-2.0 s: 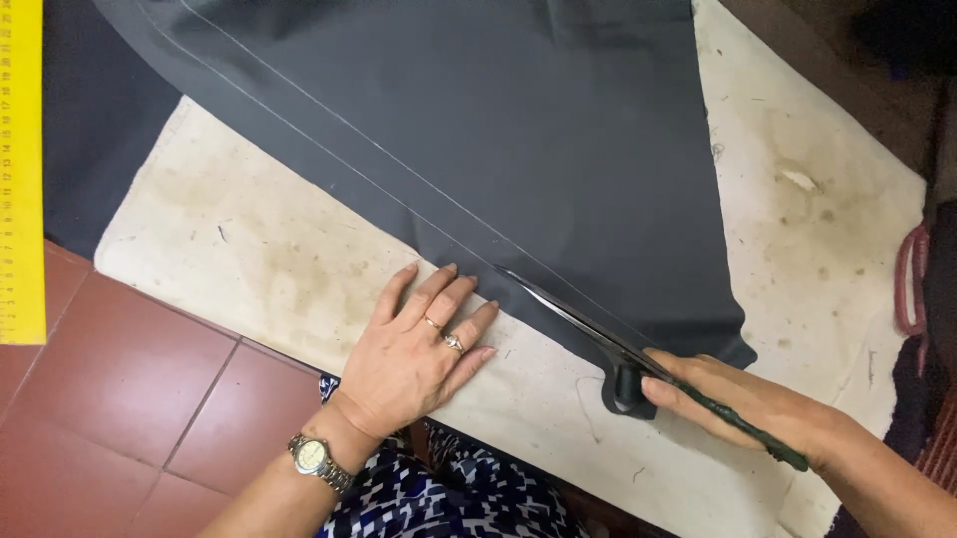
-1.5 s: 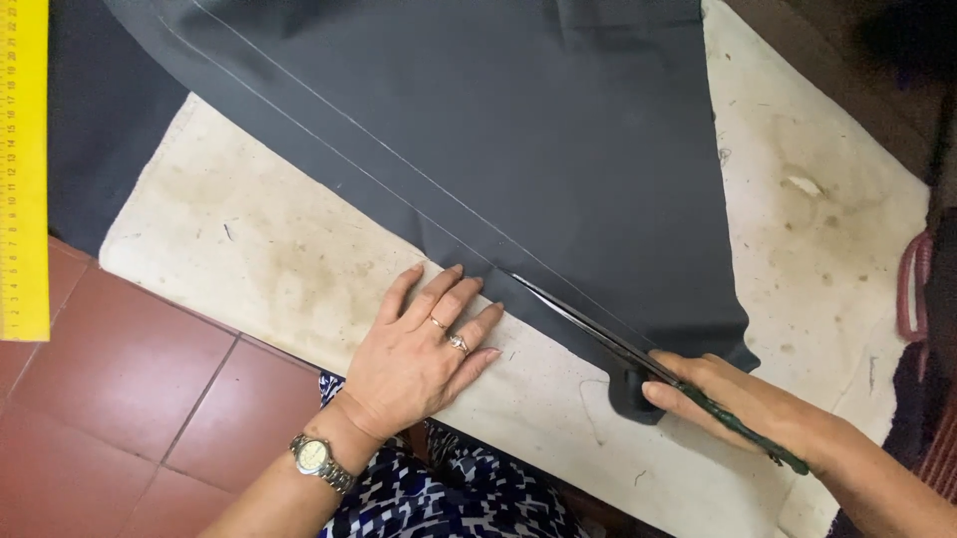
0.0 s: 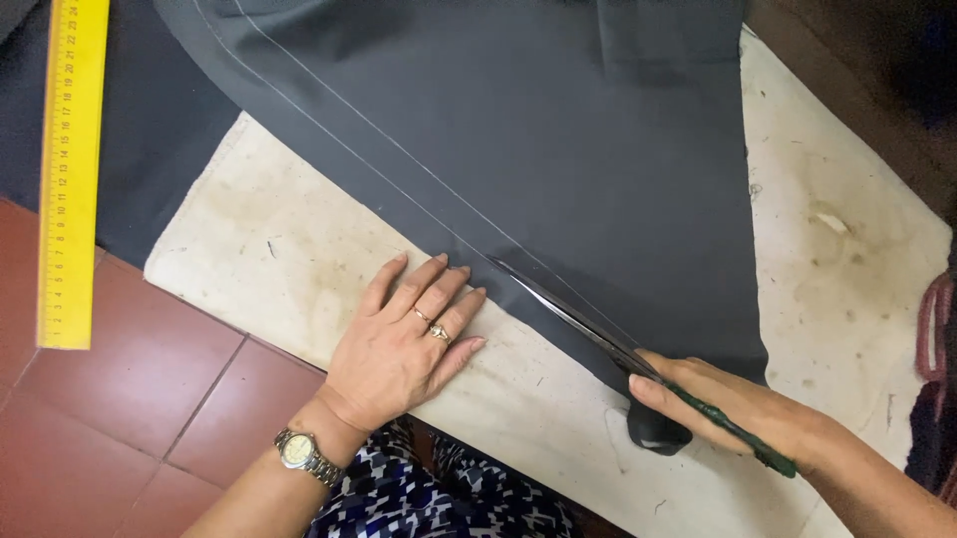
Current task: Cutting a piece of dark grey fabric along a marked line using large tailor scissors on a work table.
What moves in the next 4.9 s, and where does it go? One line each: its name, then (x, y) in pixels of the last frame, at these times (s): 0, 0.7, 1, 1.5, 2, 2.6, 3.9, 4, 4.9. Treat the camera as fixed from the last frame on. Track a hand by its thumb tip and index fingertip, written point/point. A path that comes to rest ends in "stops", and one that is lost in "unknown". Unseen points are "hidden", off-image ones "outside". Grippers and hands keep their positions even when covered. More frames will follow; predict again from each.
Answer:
large tailor scissors with green handles: (636, 365) (626, 357) (613, 345) (610, 339) (592, 330) (571, 311) (545, 288) (548, 290) (519, 265)
dark grey fabric with chalk lines: (535, 167) (525, 158) (521, 149) (519, 146) (512, 145) (498, 137) (473, 114) (472, 114) (460, 96)
left hand: (486, 339)/(481, 290) (435, 294)/(435, 248) (430, 290)/(431, 247) (430, 287)/(425, 246) (427, 287)/(423, 246) (377, 252)/(378, 213) (349, 220)/(345, 174) (349, 217)/(341, 169) (342, 209)/(328, 164)
right hand: (633, 383)/(655, 414) (623, 374)/(636, 413) (606, 361)/(643, 391) (609, 355)/(636, 394) (584, 344)/(621, 374) (561, 321)/(576, 365) (522, 295)/(547, 329) (527, 297)/(522, 328) (501, 271)/(510, 270)

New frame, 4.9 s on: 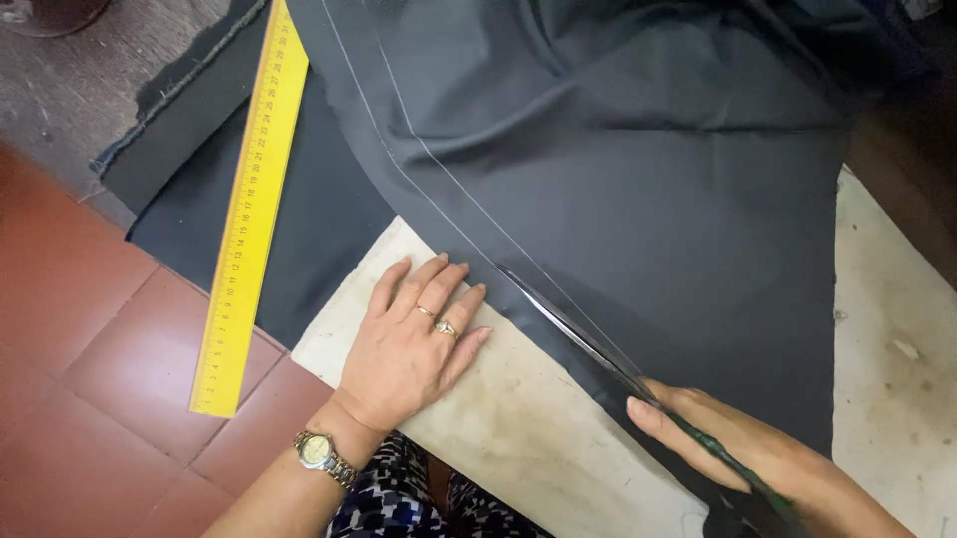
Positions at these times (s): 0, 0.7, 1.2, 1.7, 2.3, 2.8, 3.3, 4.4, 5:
large tailor scissors with green handles: (640, 392) (624, 372) (838, 319) (947, 362) (902, 512) outside outside (789, 523) (784, 517)
dark grey fabric with chalk lines: (616, 247) (617, 243) (637, 246) (691, 227) (759, 283) (745, 299) (745, 312) (735, 324) (733, 324)
left hand: (492, 329)/(482, 286) (491, 328)/(480, 286) (536, 343)/(521, 318) (626, 410)/(624, 412) (655, 350)/(658, 338) (709, 520)/(715, 489) (666, 470)/(669, 429) (661, 470)/(664, 434) (658, 470)/(662, 433)
right hand: (633, 404)/(621, 386) (617, 393)/(618, 389) (796, 335)/(841, 340) (908, 389)/(939, 385) (884, 517)/(896, 501) outside outside outside (774, 533)/outside

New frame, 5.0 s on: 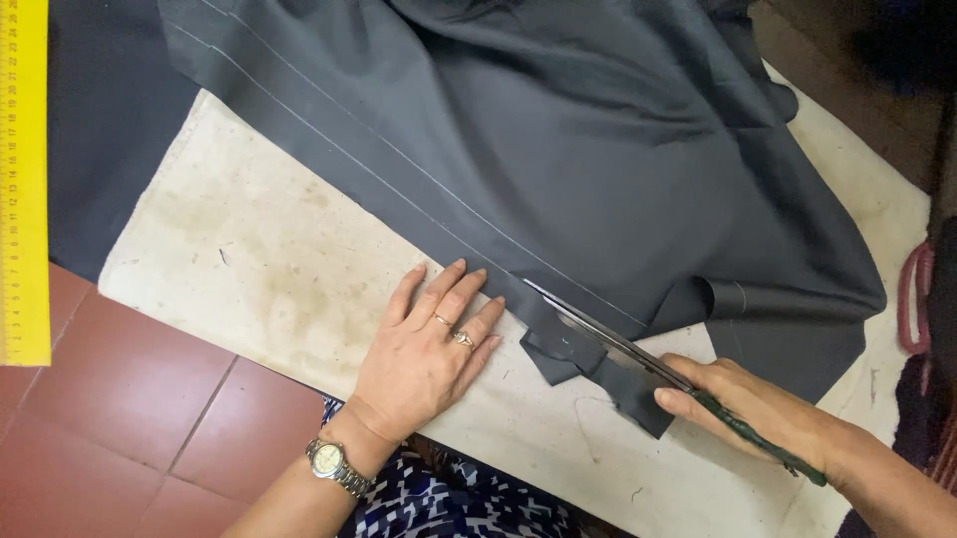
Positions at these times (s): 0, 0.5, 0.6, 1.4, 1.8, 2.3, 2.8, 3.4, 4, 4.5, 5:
large tailor scissors with green handles: (668, 377) (643, 362) (640, 361) (637, 364) (642, 361) (615, 344) (614, 343) (586, 327) (585, 327) (559, 308) (565, 310)
dark grey fabric with chalk lines: (550, 164) (551, 161) (548, 161) (545, 162) (542, 159) (538, 152) (536, 151) (530, 145) (526, 141) (513, 127) (511, 122)
left hand: (500, 336)/(502, 299) (499, 335)/(500, 299) (499, 336)/(499, 298) (497, 335)/(498, 298) (492, 333)/(492, 293) (436, 299)/(435, 258) (435, 299)/(433, 258) (431, 298)/(430, 256) (426, 295)/(422, 251) (373, 256)/(375, 217) (371, 253)/(372, 216)
right hand: (657, 393)/(680, 412) (631, 377)/(602, 374) (628, 377)/(625, 399) (623, 380)/(610, 386) (628, 378)/(624, 388) (602, 358)/(628, 388) (599, 357)/(619, 386) (572, 343)/(571, 370) (571, 345)/(574, 369) (542, 320)/(543, 337) (546, 321)/(538, 328)

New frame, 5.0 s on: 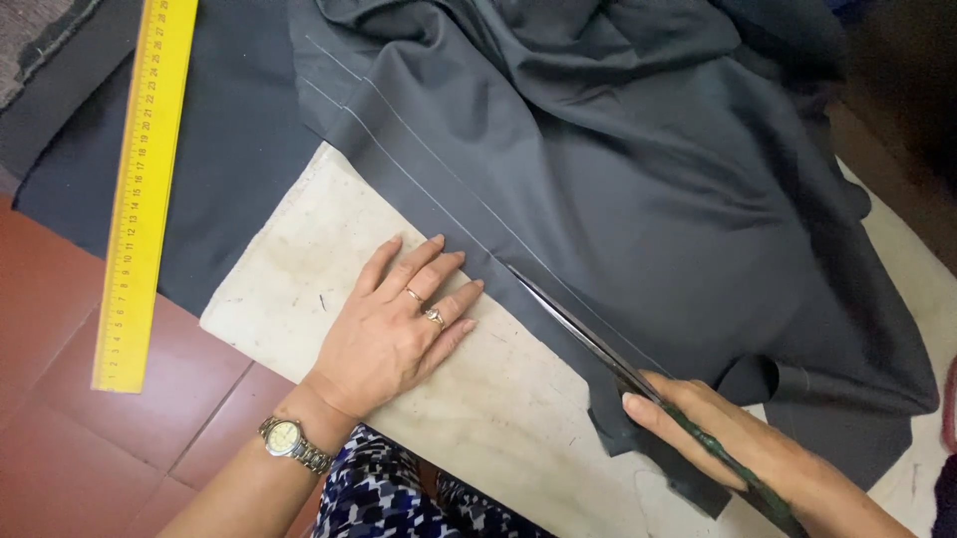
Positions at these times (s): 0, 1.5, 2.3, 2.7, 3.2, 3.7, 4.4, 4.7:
large tailor scissors with green handles: (646, 390) (618, 369) (612, 357) (614, 353) (583, 327) (580, 320) (575, 313) (642, 288)
dark grey fabric with chalk lines: (631, 217) (616, 200) (614, 195) (608, 188) (603, 181) (598, 173) (587, 169) (588, 154)
left hand: (475, 321)/(478, 284) (471, 315)/(471, 272) (468, 315)/(465, 273) (415, 267)/(418, 218) (411, 257)/(414, 218) stops
right hand: (631, 402)/(611, 401) (601, 382)/(598, 383) (591, 366)/(594, 375) (596, 363)/(609, 381) (571, 347)/(570, 344) (567, 334)/(556, 357) (564, 332)/(567, 345) (623, 321)/(660, 320)

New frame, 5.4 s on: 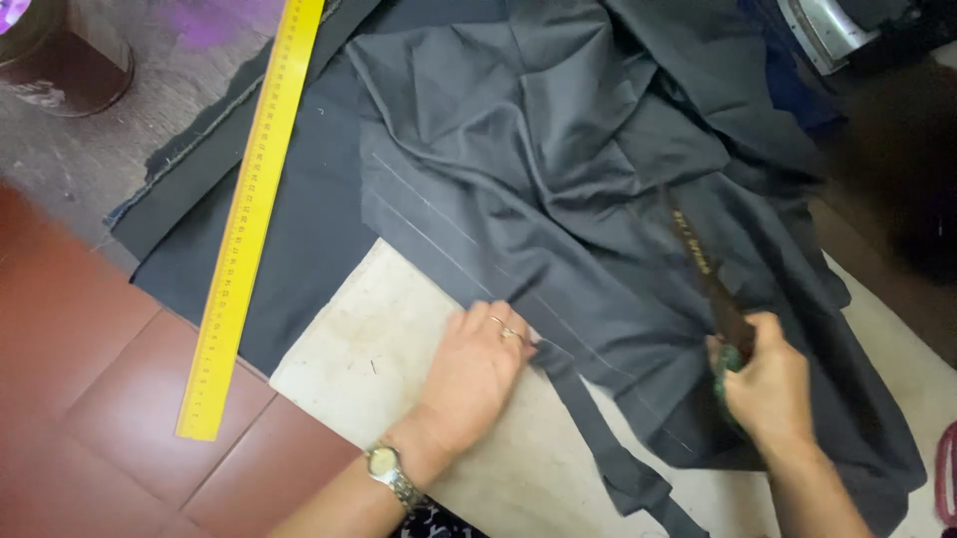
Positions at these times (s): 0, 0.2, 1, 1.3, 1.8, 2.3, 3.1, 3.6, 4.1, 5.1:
large tailor scissors with green handles: (719, 306) (794, 349) (736, 450) (744, 468) (736, 479) (724, 474) (696, 482) (674, 464) (670, 464) (649, 454)
dark grey fabric with chalk lines: (636, 247) (650, 267) (654, 300) (659, 304) (656, 308) (647, 290) (641, 302) (633, 306) stops
left hand: (531, 343)/(519, 347) (594, 414)/(580, 409) (625, 485)/(656, 465) outside/(699, 523) (482, 357)/(473, 337) (438, 276)/(412, 283) (503, 395)/(504, 376) (515, 420)/(520, 395) stops
right hand: (713, 343)/(738, 331) (775, 387)/(807, 375) (727, 473)/(751, 488) (752, 499)/(742, 490) (767, 514)/(730, 462) (779, 528)/(729, 465) outside/(706, 500) (685, 490)/(658, 446) (695, 518)/(661, 455) (686, 516)/(641, 458)

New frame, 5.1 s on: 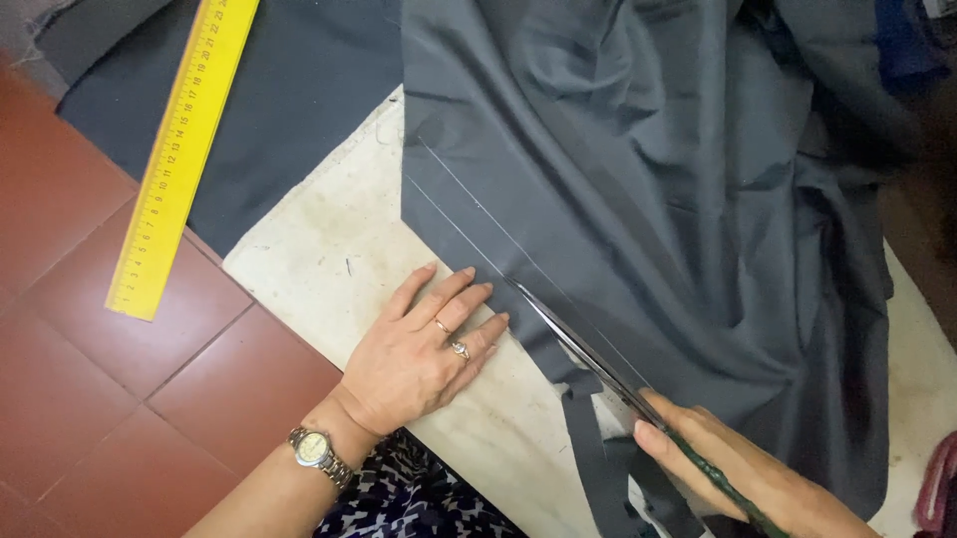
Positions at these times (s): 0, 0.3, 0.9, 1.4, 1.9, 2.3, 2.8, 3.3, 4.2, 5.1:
large tailor scissors with green handles: (646, 408) (640, 407) (628, 398) (622, 391) (612, 379) (600, 366) (597, 363) (588, 351) (569, 330) (555, 312)
dark grey fabric with chalk lines: (658, 239) (655, 238) (651, 236) (650, 232) (650, 222) (650, 217) (646, 215) (645, 204) (639, 190) (636, 181)
left hand: (497, 344)/(506, 318) (495, 343)/(504, 319) (491, 344)/(501, 318) (491, 343)/(499, 318) (435, 283)/(441, 248) (432, 276)/(437, 247) (429, 276)/(435, 247) (427, 272)/(428, 240) (424, 271)/(423, 238) (420, 268)/(417, 237)
right hand: (679, 479)/(635, 411) (648, 442)/(630, 390) (636, 430)/(617, 380) (614, 404)/(596, 425) (670, 506)/(612, 399) (614, 409)/(565, 372) (661, 489)/(594, 380) (587, 380)/(571, 355) (552, 338)/(567, 379) (535, 322)/(570, 354)

